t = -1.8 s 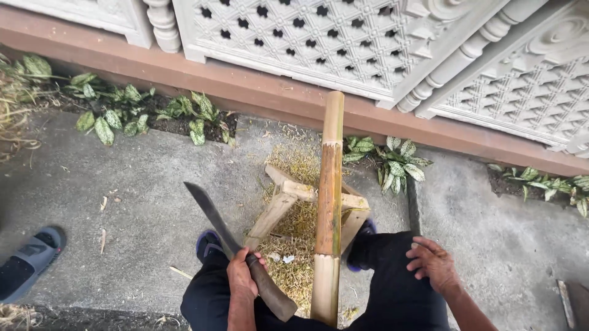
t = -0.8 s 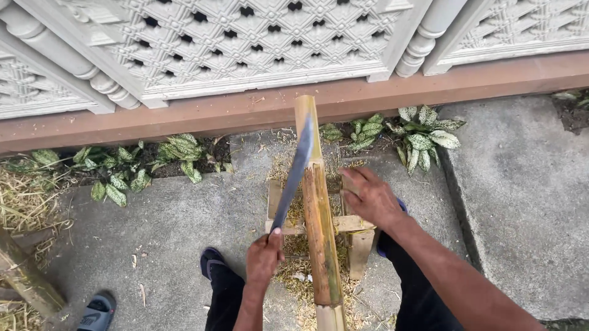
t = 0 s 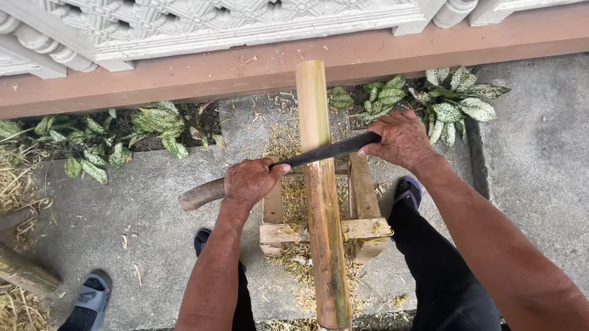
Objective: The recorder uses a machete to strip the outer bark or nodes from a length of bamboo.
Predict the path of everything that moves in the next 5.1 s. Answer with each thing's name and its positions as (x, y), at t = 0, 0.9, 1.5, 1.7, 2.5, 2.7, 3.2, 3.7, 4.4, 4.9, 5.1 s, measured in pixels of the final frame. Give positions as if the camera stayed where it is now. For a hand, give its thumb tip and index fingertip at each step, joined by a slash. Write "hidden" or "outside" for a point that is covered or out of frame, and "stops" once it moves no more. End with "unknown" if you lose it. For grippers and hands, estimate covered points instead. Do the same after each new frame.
machete with wooden handle: (291, 163) (289, 170) (292, 258) (294, 296) (285, 182) (280, 169) (281, 173) (286, 245) (291, 268) (279, 169) (277, 175)
left hand: (287, 167)/(276, 174) (292, 173)/(273, 180) (294, 264)/(277, 262) (299, 302)/(280, 300) (287, 189)/(271, 195) (288, 172)/(272, 172) (285, 176)/(264, 185) (290, 250)/(272, 255) (295, 274)/(272, 282) (281, 174)/(263, 177) (280, 179)/(261, 185)
right hand: (361, 158)/(371, 141) (350, 164)/(367, 145) (353, 255)/(370, 236) (359, 292)/(375, 273) (347, 179)/(364, 164) (345, 164)/(359, 146) (342, 166)/(357, 150) (350, 235)/(365, 216) (357, 267)/(366, 242) (337, 165)/(355, 148) (339, 170)/(357, 155)

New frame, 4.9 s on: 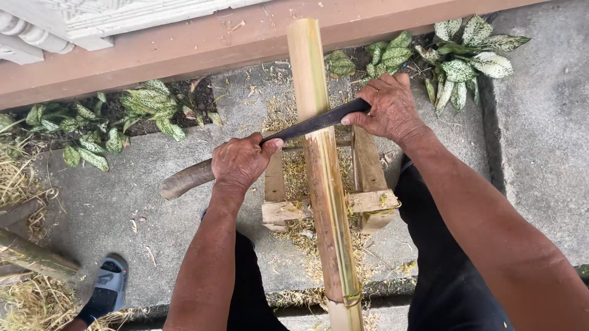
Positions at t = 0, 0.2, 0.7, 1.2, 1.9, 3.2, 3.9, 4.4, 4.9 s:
machete with wooden handle: (279, 136) (277, 142) (295, 223) (303, 272) (286, 192) (294, 251) (279, 141) (303, 249) (301, 253)
left hand: (281, 140)/(263, 145) (281, 147)/(261, 154) (295, 228)/(279, 229) (307, 280)/(285, 282) (289, 197)/(266, 204) (299, 256)/(275, 261) (282, 147)/(258, 161) (312, 252)/(291, 257) (307, 260)/(283, 259)
right hand: (342, 127)/(361, 106) (344, 132)/(364, 113) (359, 216)/(378, 197) (371, 265)/(386, 240) (352, 183)/(372, 166) (361, 246)/(381, 226) (346, 126)/(367, 117) (376, 240)/(395, 220) (370, 251)/(387, 226)

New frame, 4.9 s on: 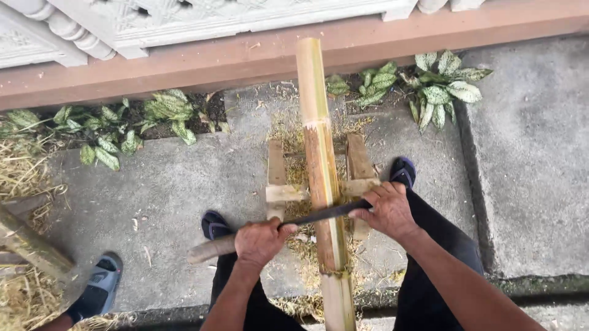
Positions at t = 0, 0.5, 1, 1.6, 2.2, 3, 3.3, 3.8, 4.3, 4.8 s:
machete with wooden handle: (291, 222) (270, 130) (275, 158) (272, 213) (272, 205) (269, 137) (268, 160) (272, 150) (267, 183) (272, 254)
left hand: (296, 227)/(274, 232) (271, 135)/(258, 141) (275, 158)/(263, 167) (273, 213)/(260, 217) (273, 207)/(257, 217) (268, 139)/(258, 151) (273, 160)/(255, 175) (271, 154)/(258, 161) (268, 189)/(255, 201) (273, 256)/(257, 260)
right hand: (350, 217)/(365, 199) (319, 121)/(338, 104) (326, 147)/(345, 134) (326, 206)/(344, 194) (330, 201)/(347, 186) (322, 126)/(340, 116) (327, 150)/(347, 141) (320, 140)/(341, 128) (318, 174)/(340, 165) (326, 254)/(342, 238)

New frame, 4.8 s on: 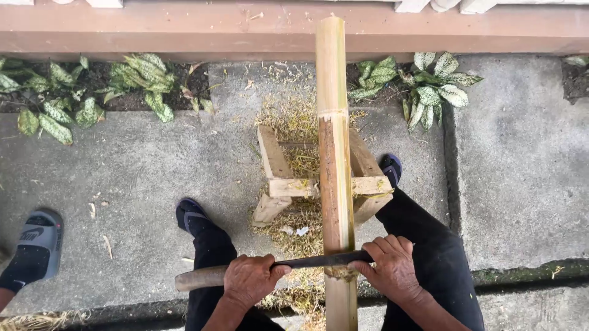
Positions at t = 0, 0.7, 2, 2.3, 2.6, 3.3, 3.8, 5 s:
machete with wooden handle: (289, 264) (292, 192) (296, 156) (300, 249) (295, 190) (295, 249) stops
left hand: (290, 266)/(268, 268) (288, 199)/(268, 201) (297, 156)/(275, 168) (303, 252)/(276, 261) (295, 192)/(270, 205) (297, 254)/(273, 259) (291, 247)/(270, 252) (299, 251)/(277, 252)
right hand: (351, 266)/(366, 250) (350, 182)/(364, 166) (355, 146)/(370, 133) (362, 245)/(376, 229) (356, 184)/(370, 167) (355, 246)/(371, 232) (351, 249)/(367, 235) (356, 243)/(368, 226)

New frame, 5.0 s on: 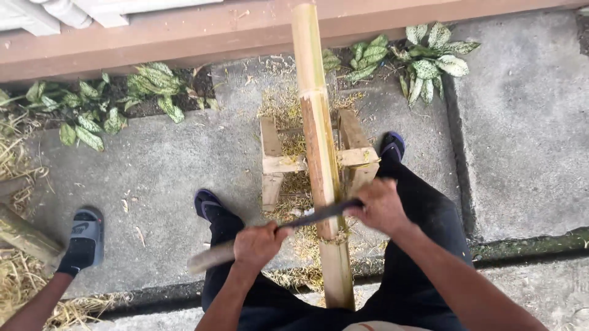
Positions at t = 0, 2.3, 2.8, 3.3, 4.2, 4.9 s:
machete with wooden handle: (288, 225) (263, 275) (291, 264) (307, 234) (287, 128) (291, 161)
bamboo pole: (323, 165) (335, 184) (337, 178) stops
left hand: (291, 227)/(273, 233) (262, 286)/(257, 300) (285, 267)/(274, 274) (302, 234)/(292, 239) (293, 127)/(277, 136) (298, 165)/(278, 177)
right hand: (344, 217)/(356, 202) (337, 263)/(349, 238) (387, 253)/(379, 211) (381, 214)/(386, 201) (346, 121)/(356, 107) (352, 157)/(363, 147)

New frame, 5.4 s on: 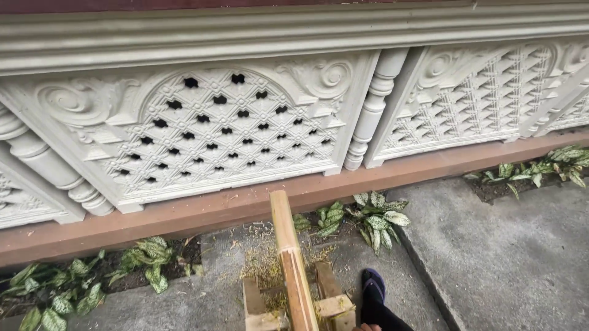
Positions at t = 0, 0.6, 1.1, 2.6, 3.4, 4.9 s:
machete with wooden handle: (263, 314) (261, 297) outside outside (263, 329) (258, 306)
left hand: (277, 311)/(263, 314) (267, 294)/(251, 306) outside outside outside (267, 305)/(248, 325)

